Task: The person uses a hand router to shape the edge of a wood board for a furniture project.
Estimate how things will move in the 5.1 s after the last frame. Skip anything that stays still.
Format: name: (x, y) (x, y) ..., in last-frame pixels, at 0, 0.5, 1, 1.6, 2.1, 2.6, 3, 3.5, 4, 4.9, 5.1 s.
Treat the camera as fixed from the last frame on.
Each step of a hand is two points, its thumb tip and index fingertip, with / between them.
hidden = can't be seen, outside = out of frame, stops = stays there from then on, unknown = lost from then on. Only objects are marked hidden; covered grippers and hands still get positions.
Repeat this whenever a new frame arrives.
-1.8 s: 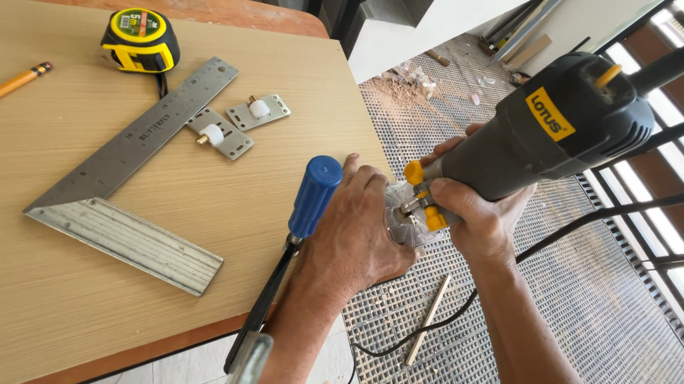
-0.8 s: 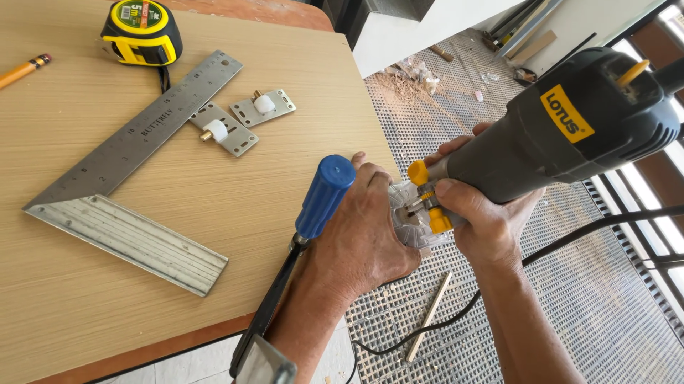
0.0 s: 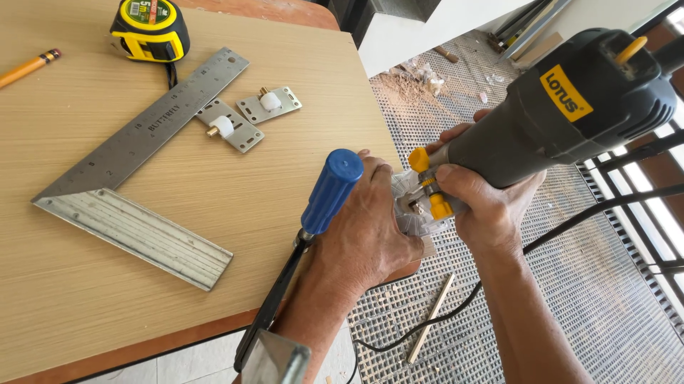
left hand: (422, 248)/(385, 172) (420, 246)/(382, 169) (415, 240)/(384, 174) (417, 244)/(388, 173) (422, 244)/(386, 169) (422, 246)/(382, 168) (425, 251)/(384, 169) (422, 248)/(379, 167) (424, 248)/(383, 166) (422, 249)/(377, 165) (411, 240)/(378, 164)

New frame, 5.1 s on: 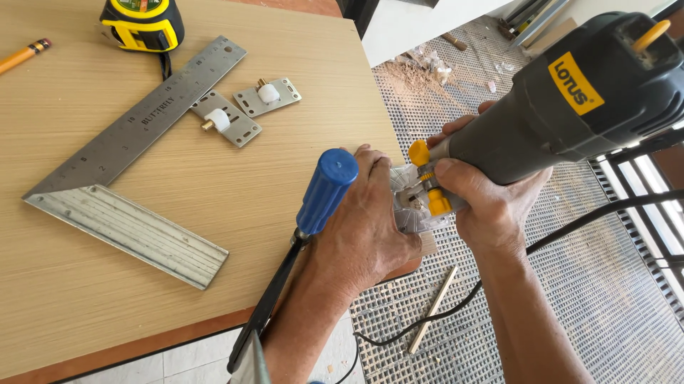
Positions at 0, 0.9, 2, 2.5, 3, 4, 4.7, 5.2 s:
left hand: (412, 240)/(380, 161) (423, 248)/(379, 159) (425, 249)/(374, 159) (429, 247)/(378, 157) (430, 247)/(377, 161) (416, 243)/(377, 166) (420, 245)/(376, 160) (418, 236)/(390, 169)

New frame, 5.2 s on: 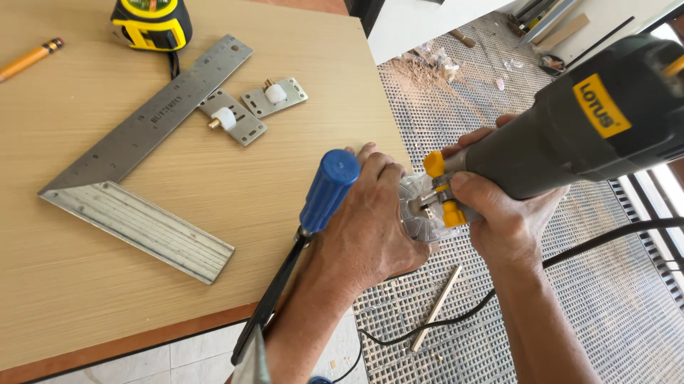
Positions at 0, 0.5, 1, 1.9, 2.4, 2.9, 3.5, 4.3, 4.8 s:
black and yellow Lotus trim router: (560, 139) (586, 146) (617, 274) outside outside outside outside outside outside
left hand: (425, 241)/(398, 173) (449, 278)/(407, 145) (420, 237)/(399, 155) outside unknown
right hand: (465, 184)/(497, 126) (497, 188)/(532, 135) (606, 264)/(604, 237) outside outside outside outside outside unknown

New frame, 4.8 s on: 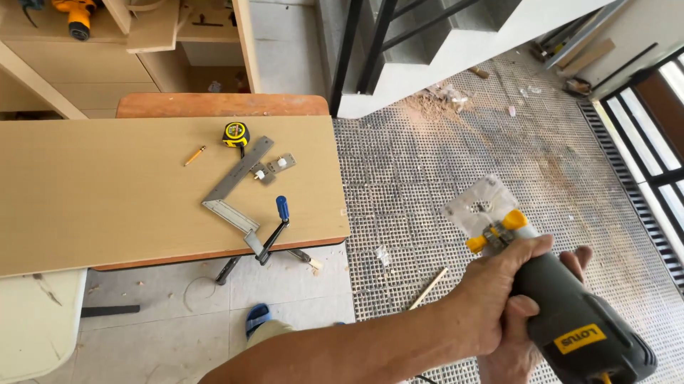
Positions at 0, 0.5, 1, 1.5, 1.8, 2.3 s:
black and yellow Lotus trim router: (545, 288) (446, 247) (368, 251) (352, 243) (326, 270) (345, 347)
metal bracket with white roller: (281, 163) (281, 163) (281, 163) (281, 163) (266, 173) (302, 221)
left hand: (542, 243)/(546, 257) (476, 235)/(466, 230) (378, 270)/(377, 239) (358, 263)/(338, 244) (342, 269)/(310, 248) (356, 319)/(334, 325)

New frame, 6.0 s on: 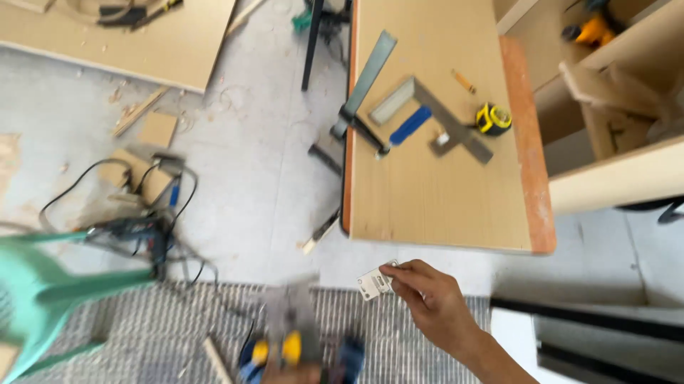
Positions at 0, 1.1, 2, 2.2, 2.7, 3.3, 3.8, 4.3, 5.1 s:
black and yellow Lotus trim router: (289, 347) (490, 231) (448, 168) (451, 160) (464, 175) (461, 180) stops
metal bracket with white roller: (377, 282) (525, 334) (577, 354) (558, 250) (460, 110) (468, 115) stops
metal bracket with white roller: (445, 141) (445, 141) hidden hidden hidden (457, 144) (422, 207) (380, 246) (384, 237)
left hand: (316, 349)/(324, 315) (519, 238)/(506, 222) (464, 154)/(414, 160) (468, 153)/(421, 161) (487, 206)/(444, 196) (436, 286)/(410, 260) (406, 258)/(394, 242) (378, 252)/(374, 253) (372, 285)/(355, 276)
right hand: (392, 292)/(381, 273) (527, 358)/(527, 334) (586, 358)/(582, 329) (566, 265)/(568, 246) (469, 130)/(462, 111) (454, 156)/(457, 138) (443, 200)/(437, 207) (397, 260)/(392, 232) (396, 252)/(391, 225)

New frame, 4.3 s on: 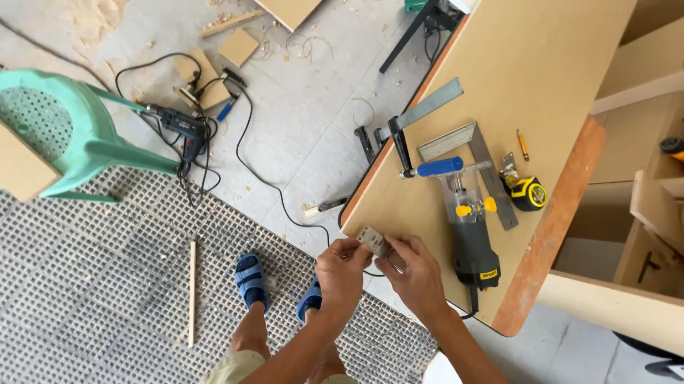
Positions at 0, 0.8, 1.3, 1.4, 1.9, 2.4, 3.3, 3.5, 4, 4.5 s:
black and yellow Lotus trim router: (471, 229) (471, 229) (471, 229) (471, 229) (471, 229) (471, 229) (430, 241) (361, 213) (305, 199) (357, 259)
metal bracket with white roller: (373, 242) (382, 236) (382, 238) (383, 239) (387, 246) (548, 209) (567, 218) stops
left hand: (369, 246)/(366, 245) (350, 270)/(341, 255) (351, 252)/(351, 219) (361, 250)/(373, 215) (357, 252)/(374, 221) (389, 280)/(382, 241) (457, 262)/(453, 204) (370, 234)/(396, 195) (312, 224)/(342, 194) (384, 289)/(406, 247)
right hand: (381, 262)/(389, 236) (383, 254)/(391, 230) (384, 255)/(390, 231) (384, 257)/(390, 232) (382, 265)/(390, 240) (521, 216)/(547, 207) (480, 260)/(468, 287) (392, 239)/(370, 281) (303, 237)/(307, 269) (387, 313)/(362, 330)

